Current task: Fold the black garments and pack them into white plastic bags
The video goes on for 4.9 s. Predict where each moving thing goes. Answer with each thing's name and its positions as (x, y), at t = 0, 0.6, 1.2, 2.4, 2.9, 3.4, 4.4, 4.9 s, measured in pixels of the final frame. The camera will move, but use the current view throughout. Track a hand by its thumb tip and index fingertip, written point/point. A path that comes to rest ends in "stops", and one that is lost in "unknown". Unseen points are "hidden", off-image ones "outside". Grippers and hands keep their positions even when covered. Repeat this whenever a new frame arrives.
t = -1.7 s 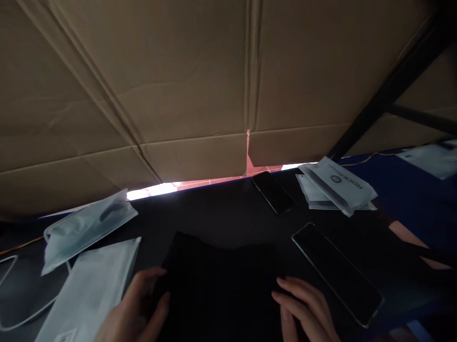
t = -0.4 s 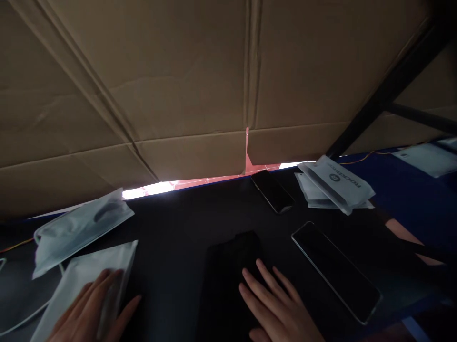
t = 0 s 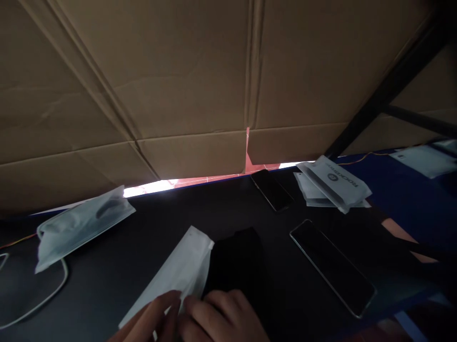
black garment: (237, 266) (234, 280) (223, 283) (230, 279) (219, 290) (202, 292) hidden hidden
white plastic zip bag: (175, 280) (180, 276) (185, 272) (179, 292) (190, 291) (192, 289) (197, 287) (197, 294)
right hand: (191, 321)/(187, 315) outside/(217, 297) (221, 315)/(214, 281) (188, 329)/(182, 316) (207, 326)/(201, 308) (169, 328)/(166, 304) (219, 321)/(202, 314) (225, 259)/(221, 270)

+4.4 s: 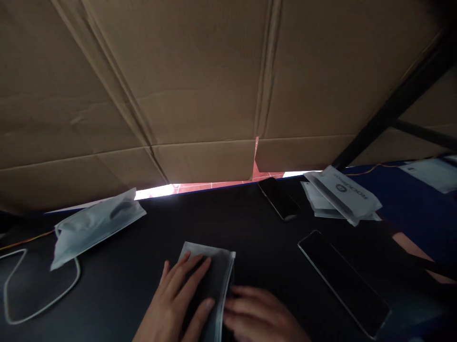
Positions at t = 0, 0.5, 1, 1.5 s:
white plastic zip bag: (200, 293) (199, 304) (204, 304) (209, 314)
left hand: (203, 293)/(214, 260) (225, 257)/(233, 269) (225, 253)/(230, 266) (225, 255)/(226, 273)
right hand: (227, 328)/(211, 320) (234, 265)/(229, 276) (234, 283)/(235, 298) (241, 308)/(228, 289)

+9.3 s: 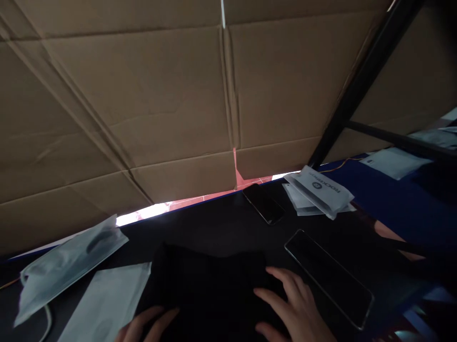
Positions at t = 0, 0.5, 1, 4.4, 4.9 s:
black garment: (211, 294) (213, 297) (215, 301) (206, 317) (198, 320)

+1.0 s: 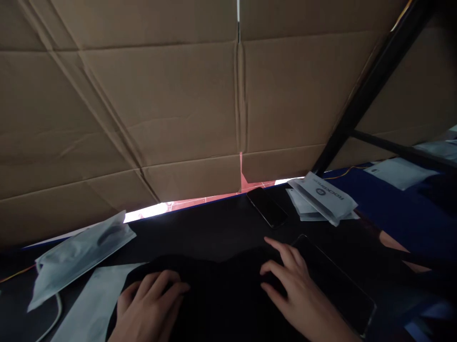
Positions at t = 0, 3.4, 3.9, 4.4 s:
black garment: (218, 299) (208, 315) (200, 317) (225, 313)
right hand: (273, 278)/(264, 275) (270, 322)/(258, 314) (257, 316)/(241, 290) (258, 312)/(243, 288)

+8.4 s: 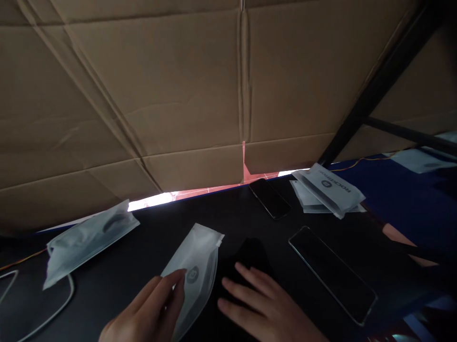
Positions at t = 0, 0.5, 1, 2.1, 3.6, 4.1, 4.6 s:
black garment: (248, 290) (239, 288) (231, 299) (201, 298) hidden hidden hidden
white plastic zip bag: hidden hidden hidden (196, 295) (202, 293) (218, 304) (209, 298)
right hand: outside/(213, 307) (244, 301)/(230, 281) (197, 326)/(201, 316) outside/(181, 337) unknown

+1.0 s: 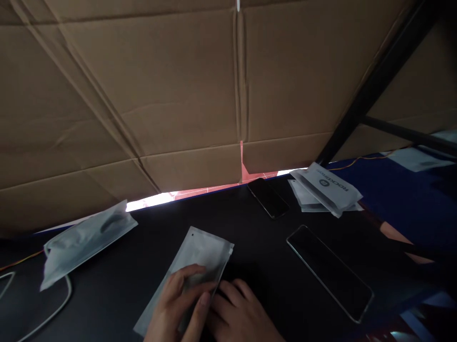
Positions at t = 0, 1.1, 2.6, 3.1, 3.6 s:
black garment: (230, 299) (200, 298) hidden hidden hidden
white plastic zip bag: hidden (194, 295) (201, 294) (216, 303) (207, 299)
right hand: (195, 326)/(200, 316) outside/(180, 337) unknown

